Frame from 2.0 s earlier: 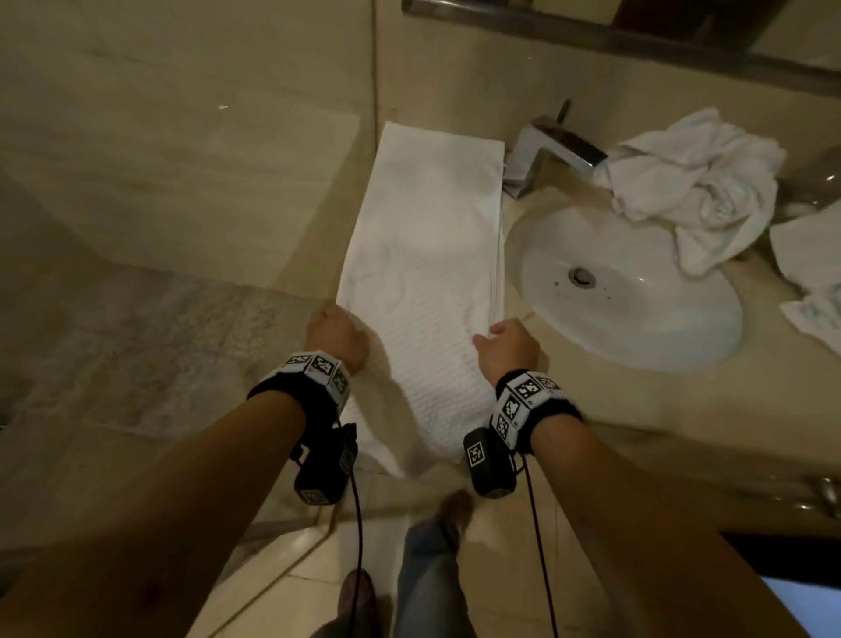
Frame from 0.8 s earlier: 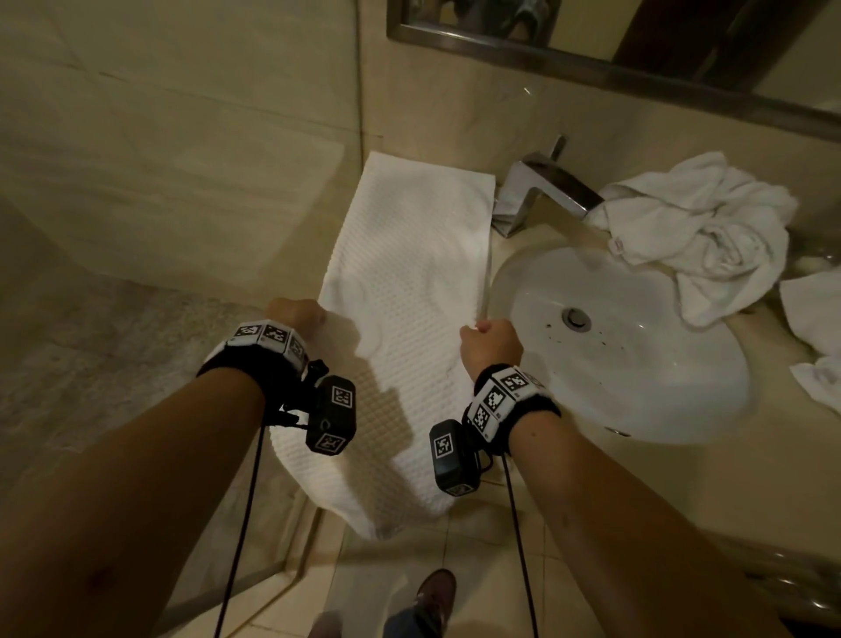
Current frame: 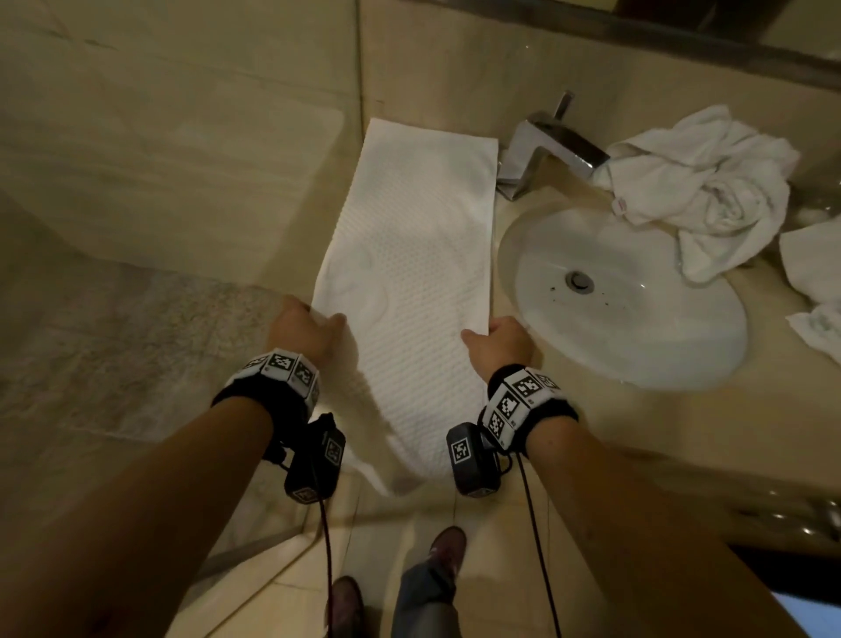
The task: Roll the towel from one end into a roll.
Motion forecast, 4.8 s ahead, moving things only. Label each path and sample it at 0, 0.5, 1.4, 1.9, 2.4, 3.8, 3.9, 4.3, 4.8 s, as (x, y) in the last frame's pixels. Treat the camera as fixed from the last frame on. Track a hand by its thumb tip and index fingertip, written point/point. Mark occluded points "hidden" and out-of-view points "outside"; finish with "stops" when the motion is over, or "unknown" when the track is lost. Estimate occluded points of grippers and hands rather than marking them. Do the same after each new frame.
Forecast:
white textured towel: (410, 292) (399, 322) (394, 349) (393, 366) (403, 314) (421, 245) (419, 247) (415, 263) (415, 284)
left hand: (338, 312)/(309, 313) (317, 380)/(296, 375) (330, 448)/(321, 412) (333, 470)/(328, 467) (355, 340)/(355, 314) (385, 112)/(381, 117) (385, 111)/(380, 114) (387, 137)/(387, 112) (371, 231)/(347, 221)
right hand: (464, 327)/(484, 328) (466, 408)/(496, 423) (439, 480)/(448, 472) (451, 462)/(470, 442) (465, 393)/(477, 391) unknown

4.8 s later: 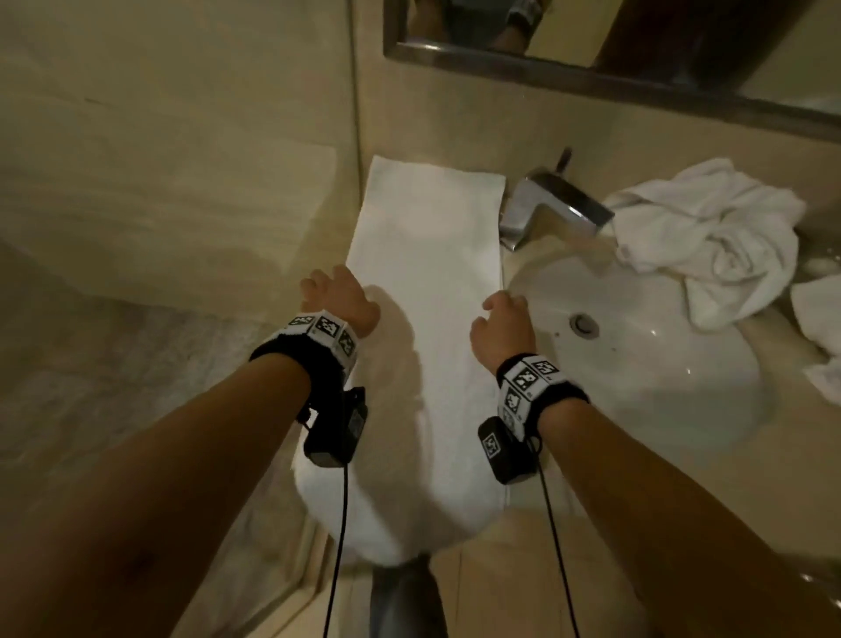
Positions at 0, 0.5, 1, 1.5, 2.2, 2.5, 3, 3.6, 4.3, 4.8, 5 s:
white textured towel: (418, 349) (409, 381) (409, 385) (408, 396) (398, 431) (397, 431) (400, 414) (401, 413) (400, 401) stops
left hand: (371, 297)/(346, 284) (316, 492)/(267, 454) (337, 570)/(323, 519) (339, 617)/(327, 572) (308, 622)/(281, 590) outside/(305, 628) (296, 615)/(299, 615) (293, 631)/(310, 611) (310, 569)/(297, 572) (304, 584)/(305, 564) (297, 595)/(306, 564)
right hand: (483, 318)/(486, 306) (514, 514)/(502, 507) (452, 567)/(456, 531) (442, 597)/(462, 567) outside/(486, 593) outside (468, 628)/(467, 610) outside/(459, 625) (455, 592)/(477, 593) (483, 610)/(468, 573) (461, 618)/(468, 569)

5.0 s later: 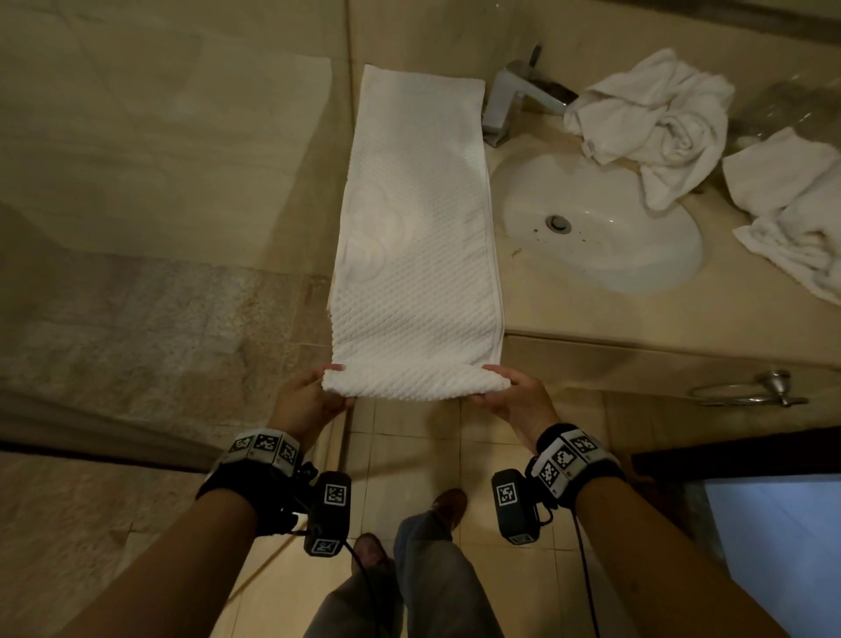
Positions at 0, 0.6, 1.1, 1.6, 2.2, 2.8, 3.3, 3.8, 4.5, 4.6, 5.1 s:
white textured towel: (417, 241) (418, 230) (419, 224) (422, 207) (426, 194) (425, 180) (424, 168) (425, 153) stops
left hand: (345, 398)/(350, 373) (348, 330)/(339, 344) (336, 352)/(349, 319) (356, 301)/(341, 312) (359, 269)/(333, 299) (384, 290)/(385, 250) (393, 266)/(394, 216) (414, 229)/(408, 211) (400, 238)/(406, 211) (396, 235)/(408, 217) (414, 216)/(417, 195)
right hand: (475, 402)/(477, 375) (483, 338)/(494, 343) (488, 363)/(482, 326) (490, 299)/(489, 305) (433, 318)/(429, 273) (425, 273)/(433, 248) (421, 266)/(416, 233) (432, 264)/(417, 209) (424, 232)/(418, 195) (441, 240)/(421, 195) (440, 215)/(435, 205)

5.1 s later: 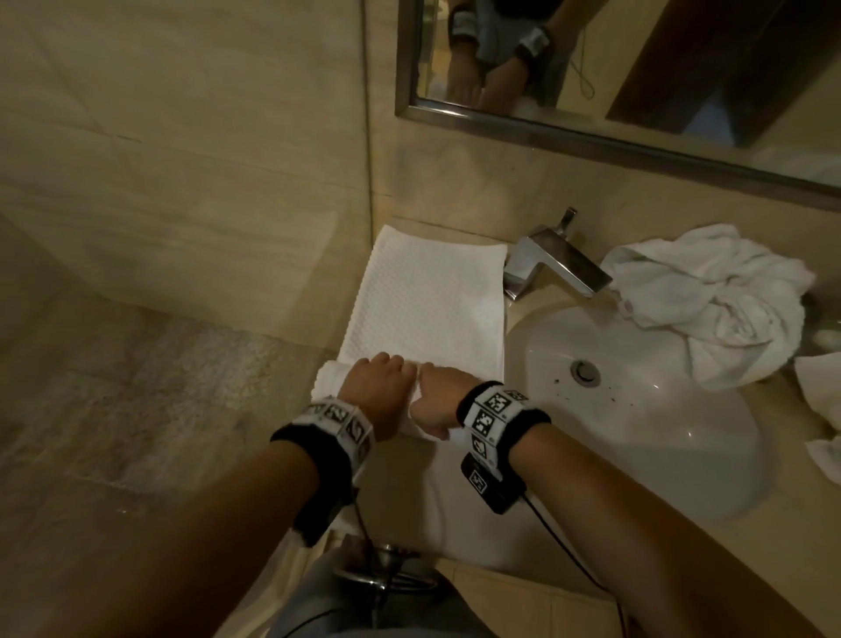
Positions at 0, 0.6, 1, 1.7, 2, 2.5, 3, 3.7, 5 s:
white textured towel: (423, 335) (427, 338) (428, 334) (436, 349) (433, 342) (441, 360) (444, 337) (443, 341) (774, 419)
left hand: (398, 407)/(407, 377) (396, 421)/(410, 367) (396, 422)/(412, 366) (401, 421)/(415, 382) (421, 397)/(420, 345) (413, 419)/(421, 375) (421, 370)/(428, 325) (410, 331)/(372, 323) (684, 353)/(664, 369)
right hand: (425, 420)/(426, 391) (440, 415)/(434, 410) (430, 426)/(421, 361) (419, 418)/(425, 364) (439, 404)/(435, 371) (434, 430)/(433, 359) (428, 381)/(441, 331) (475, 331)/(501, 327) (781, 404)/(770, 420)

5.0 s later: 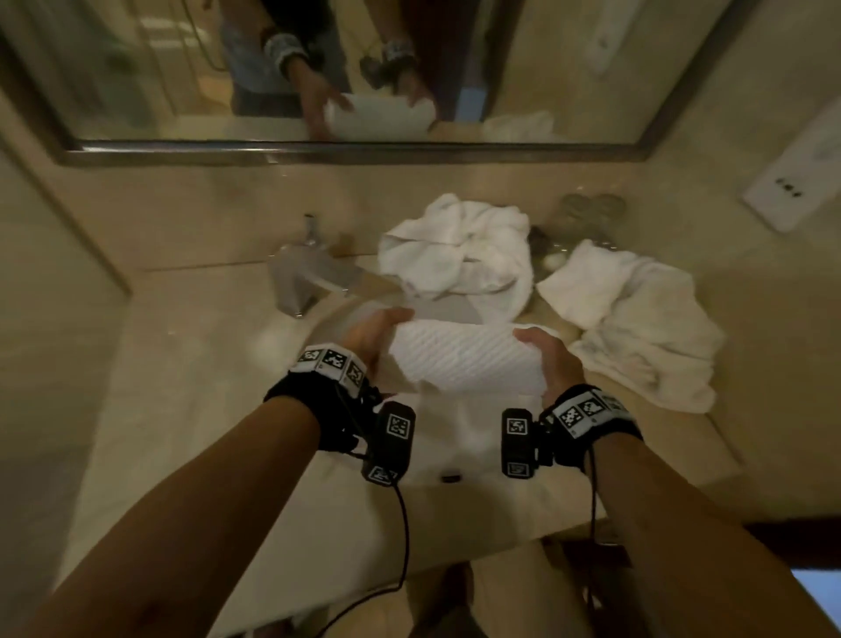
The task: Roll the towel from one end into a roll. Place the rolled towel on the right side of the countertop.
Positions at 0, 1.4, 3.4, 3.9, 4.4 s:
white textured towel: (463, 358) (606, 393) (620, 331) stops
white textured towel: (637, 322) (575, 305) (561, 217) (474, 232) (362, 251)
left hand: (419, 320)/(412, 340) (578, 355)/(541, 375) unknown
right hand: (511, 332)/(519, 346) (632, 335)/(647, 318) (654, 215)/(683, 190) unknown

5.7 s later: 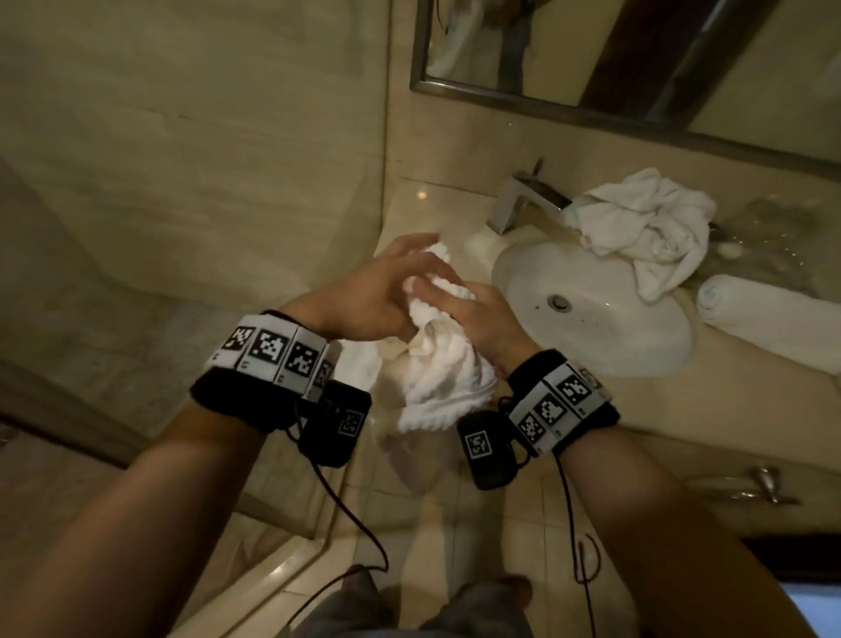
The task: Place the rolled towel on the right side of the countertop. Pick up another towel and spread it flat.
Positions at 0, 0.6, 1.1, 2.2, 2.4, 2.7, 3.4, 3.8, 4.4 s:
white textured towel: (434, 362) (415, 416) (461, 462) (434, 450) (425, 440) (408, 413) (435, 348) (421, 315) (433, 285)
left hand: (408, 337)/(455, 281) (440, 363)/(415, 300) (454, 424)/(463, 360) (412, 418)/(392, 376) (375, 382)/(359, 374) (313, 350)/(303, 339) (375, 219)/(371, 208) (368, 207)/(357, 198) (389, 167)/(386, 159)
right hand: (415, 282)/(414, 297) (442, 376)/(439, 327) (450, 420)/(463, 377) (504, 309)/(501, 328) (471, 378)/(485, 357) (481, 332)/(492, 342) (519, 264)/(516, 290) (501, 234)/(497, 250) (504, 194)/(501, 207)

